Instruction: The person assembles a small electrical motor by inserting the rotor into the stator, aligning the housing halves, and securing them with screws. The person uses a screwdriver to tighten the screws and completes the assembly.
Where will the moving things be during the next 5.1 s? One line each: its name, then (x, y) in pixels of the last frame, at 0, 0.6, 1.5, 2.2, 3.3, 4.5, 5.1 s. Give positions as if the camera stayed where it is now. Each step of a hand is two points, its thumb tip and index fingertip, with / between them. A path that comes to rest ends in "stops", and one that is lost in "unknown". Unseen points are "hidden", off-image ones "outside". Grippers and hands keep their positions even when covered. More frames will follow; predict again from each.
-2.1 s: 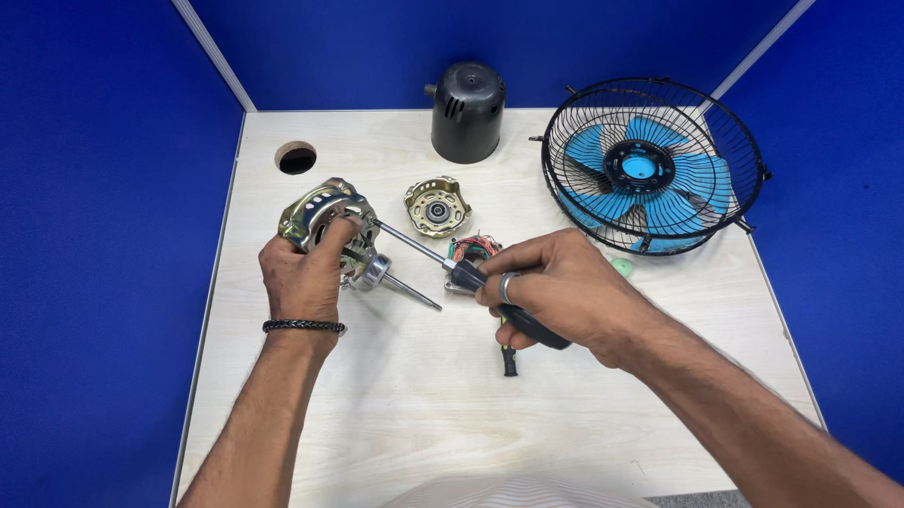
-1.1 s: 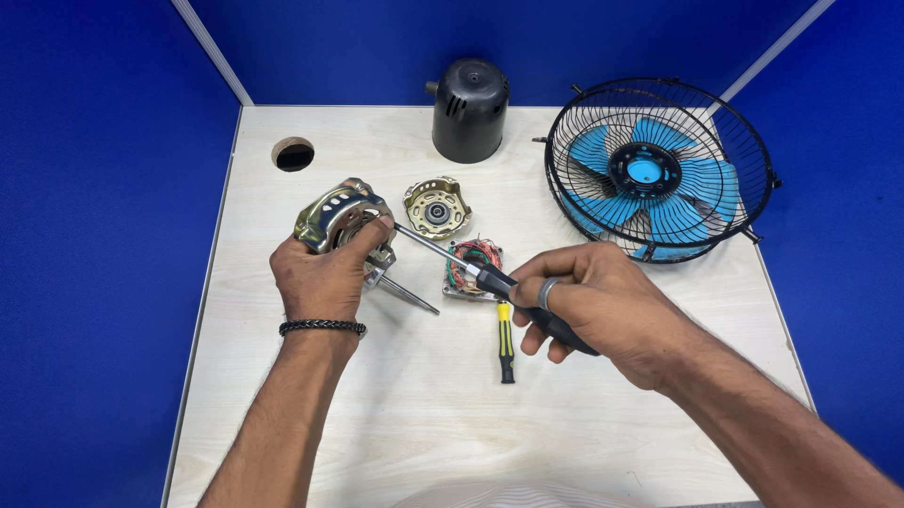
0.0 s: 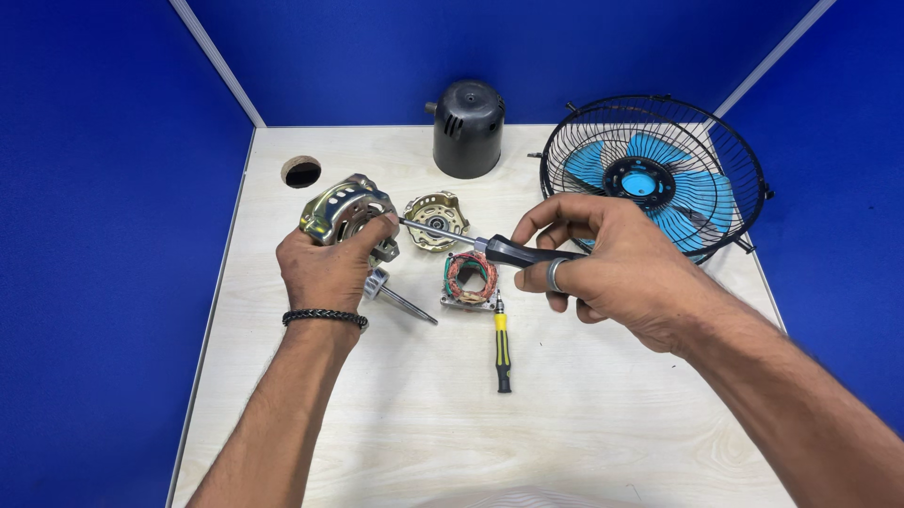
silver motor housing half: (349, 216) (345, 215) (348, 219) (343, 217) (342, 234) (350, 244) (378, 244)
large black-handled screwdriver: (506, 251) (508, 260) (506, 266) (497, 258) (483, 278) (447, 267) (443, 236)
grey metal bracket: (386, 250) (384, 249) (385, 253) (379, 249) (376, 263) hidden (411, 276)
left hand: (392, 226)/(371, 218) (390, 222)/(371, 216) (387, 223)/(371, 218) (372, 228)/(366, 219) (369, 244)/(361, 234) (377, 242)/(368, 235) (409, 252)/(399, 243)
right hand: (527, 277)/(521, 253) (550, 254)/(524, 267) (550, 266)/(517, 274) (517, 293)/(506, 256) (499, 271)/(487, 288) (440, 280)/(447, 283) (424, 247)/(422, 270)

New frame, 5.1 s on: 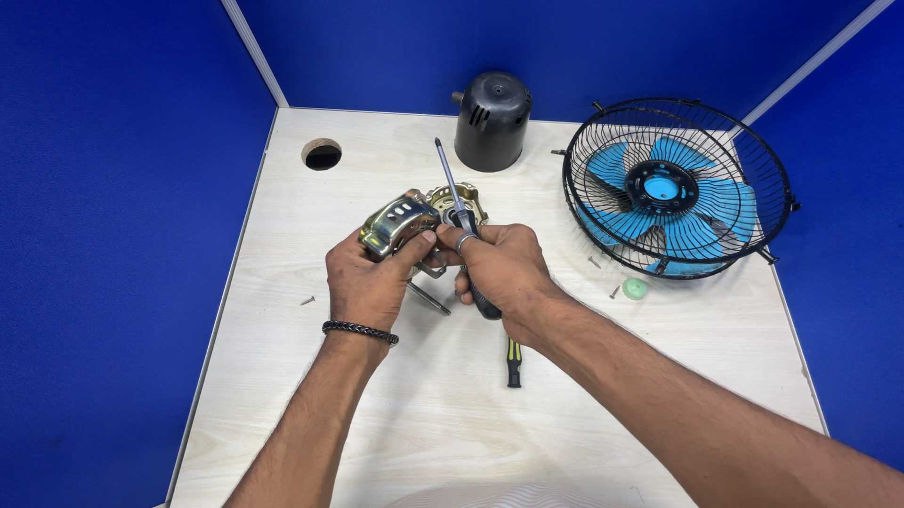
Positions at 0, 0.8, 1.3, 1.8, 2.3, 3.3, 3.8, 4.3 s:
silver motor housing half: (400, 230) (370, 234) (296, 238) (294, 247) (294, 250) (392, 211) (413, 205) (411, 206)
large black-handled screwdriver: (466, 226) (444, 245) (410, 274) (380, 287) (384, 282) (459, 287) (490, 286) (491, 273)
grey metal bracket: (431, 264) (388, 293) (339, 268) (334, 277) (332, 277) (401, 257) (415, 250) (411, 247)
left hand: (430, 240)/(421, 230) (394, 237)/(384, 233) (313, 245)/(294, 236) (318, 264)/(304, 248) (318, 265)/(303, 251) (385, 218)/(386, 220) (406, 220)/(399, 216) (401, 217)/(402, 217)
right hand: (446, 235)/(442, 259) (426, 258)/(420, 268) (402, 296)/(403, 305) (377, 309)/(388, 300) (374, 302)/(395, 286) (451, 299)/(459, 319) (475, 298)/(485, 304) (485, 293)/(492, 292)

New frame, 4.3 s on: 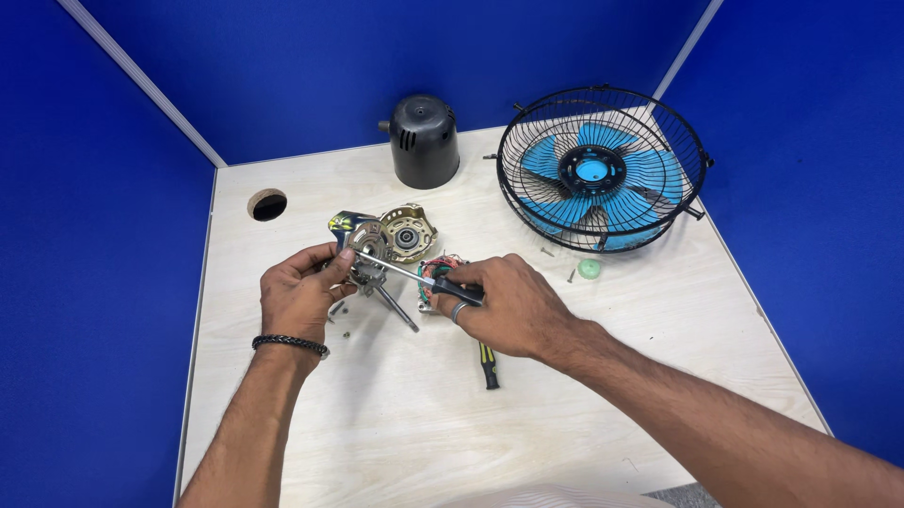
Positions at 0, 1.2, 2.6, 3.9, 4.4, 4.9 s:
silver motor housing half: (359, 238) (359, 241) (341, 236) (335, 240) (340, 243) (345, 242)
left hand: (351, 251)/(353, 251) (351, 258)/(349, 252) (342, 256)/(331, 253) (343, 262)/(330, 258) (344, 267)/(334, 262) (350, 268)/(341, 262)
right hand: (443, 306)/(453, 303) (445, 311)/(454, 310) (450, 305)/(452, 288) (467, 284)/(457, 289) (460, 300)/(457, 304) (472, 310)/(464, 288)

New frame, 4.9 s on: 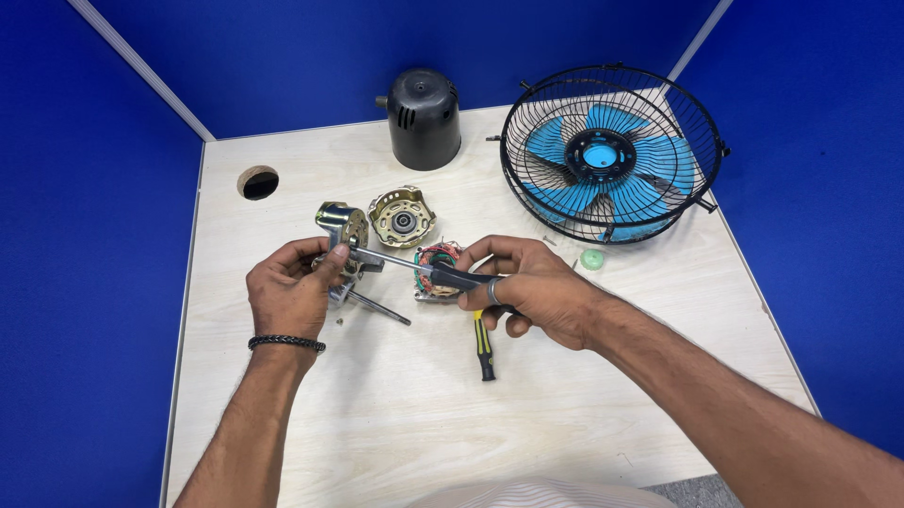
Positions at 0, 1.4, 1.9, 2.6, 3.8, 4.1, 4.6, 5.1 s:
silver motor housing half: (342, 227) (341, 227) (345, 222) (355, 233) (337, 255) (364, 255) (373, 251) (374, 257)
large black-handled screwdriver: (448, 277) (448, 274) (449, 273) (464, 280) (463, 267) (457, 273) (470, 274) (503, 297)
grey metal bracket: (366, 265) (366, 264) (368, 262) (375, 319) stops
short metal screw: hidden hidden hidden (389, 264) hidden hidden (493, 491) (493, 491)
left hand: (347, 254)/(338, 248) (345, 251)/(338, 243) (351, 247)/(344, 241) (351, 246)/(349, 245) (317, 263)/(323, 261) (354, 263)/(351, 264) (368, 275)/(358, 263) (374, 299)/(344, 266)
right hand: (472, 300)/(464, 277) (461, 293)/(463, 283) (464, 283)/(462, 276) (489, 274)/(477, 281) (484, 263)/(465, 282) (463, 296)/(459, 286) (477, 297)/(477, 284) (509, 330)/(511, 308)

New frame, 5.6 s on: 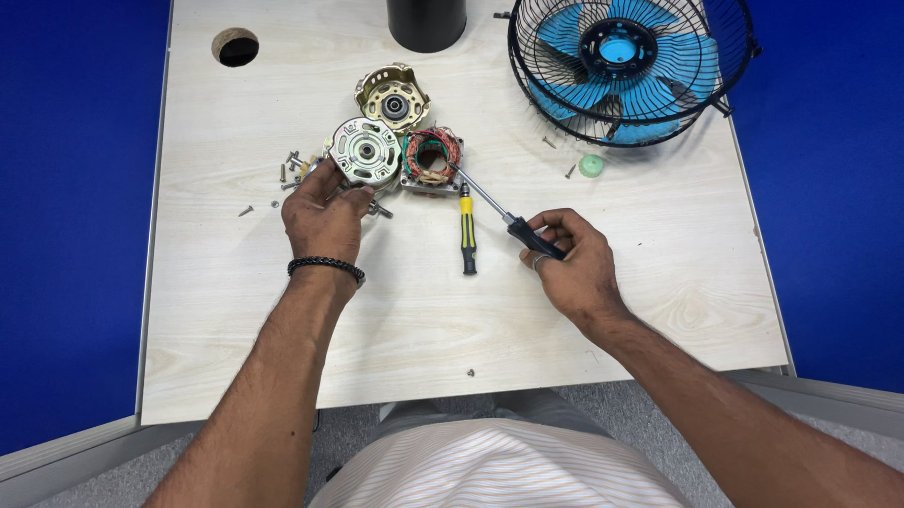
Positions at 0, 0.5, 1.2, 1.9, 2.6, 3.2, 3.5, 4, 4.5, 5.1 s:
silver motor housing half: (364, 151) (369, 154) (369, 154) (369, 154) (369, 154) (369, 154) (369, 154) (369, 154) (372, 146) (380, 116)
large black-handled screwdriver: (521, 230) (530, 242) (522, 246) (542, 237) stops
stator with copper windings: (431, 159) (431, 159) (431, 159) (431, 159) (431, 159) (431, 159) (431, 159) (420, 152) (437, 143) (490, 123)
short metal screw: (470, 373) (470, 373) (470, 373) (462, 337) (455, 304) (386, 229) (302, 201) hidden hidden hidden
left hand: (367, 196)/(338, 161) (378, 219)/(352, 181) (474, 375)/(467, 343) (439, 345)/(442, 334) (452, 317)/(446, 321) (386, 233)/(384, 229) (303, 210)/(294, 203) (303, 204)/(295, 189) (375, 180)/(336, 123) (399, 159)/(346, 80)
right hand: (524, 260)/(530, 233) (526, 265)/(537, 223) (515, 271)/(514, 240) (472, 389)/(462, 364) (464, 311)/(458, 296) (391, 234)/(366, 192) (368, 186)/(355, 160) (419, 186)/(412, 125) (433, 177)/(435, 101) (486, 158)/(503, 90)

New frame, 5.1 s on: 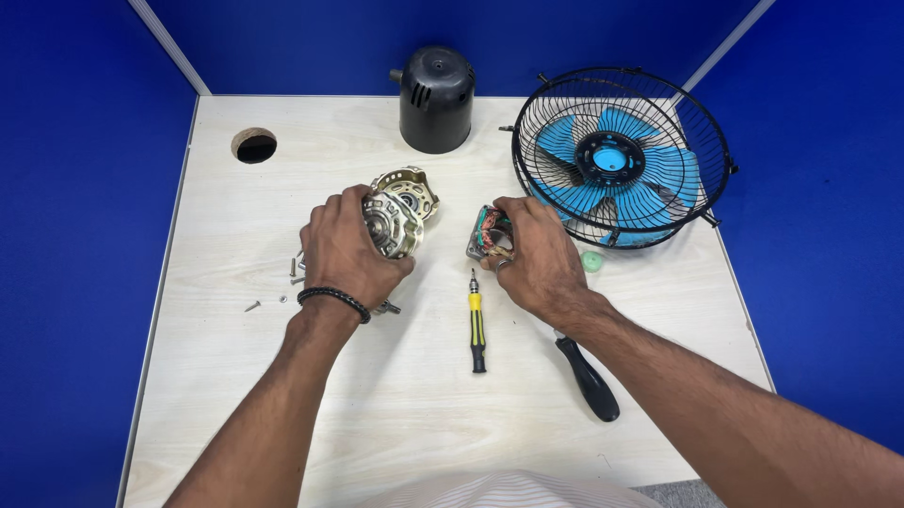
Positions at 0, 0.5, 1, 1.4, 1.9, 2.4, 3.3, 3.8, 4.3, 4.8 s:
silver motor housing half: (390, 226) (404, 280) (417, 289) (425, 300) (428, 317) (438, 339) stops
stator with copper windings: (492, 234) (485, 236) (493, 233) (493, 233) (479, 237) (458, 215) (460, 261) (463, 254) (488, 245) (505, 244)
small yellow and black screwdriver: (476, 325) (476, 325) (471, 328) (488, 327) (497, 337) stops
left hand: (406, 266)/(362, 196) (382, 277)/(406, 269) (406, 298)/(394, 262) (410, 307)/(395, 255) (404, 326)/(402, 292) (420, 246)/(404, 238) (434, 245)/(452, 209) (458, 260)/(417, 173) (419, 218)/(454, 226) (433, 226)/(463, 211)
right hand: (487, 267)/(503, 207) (486, 269)/(491, 204) (476, 342)/(470, 320) (489, 319)/(483, 296) (489, 274)/(481, 210) (452, 260)/(466, 191) (504, 264)/(499, 212) (509, 245)/(471, 248) (536, 239)/(492, 229) (533, 243)/(494, 226)

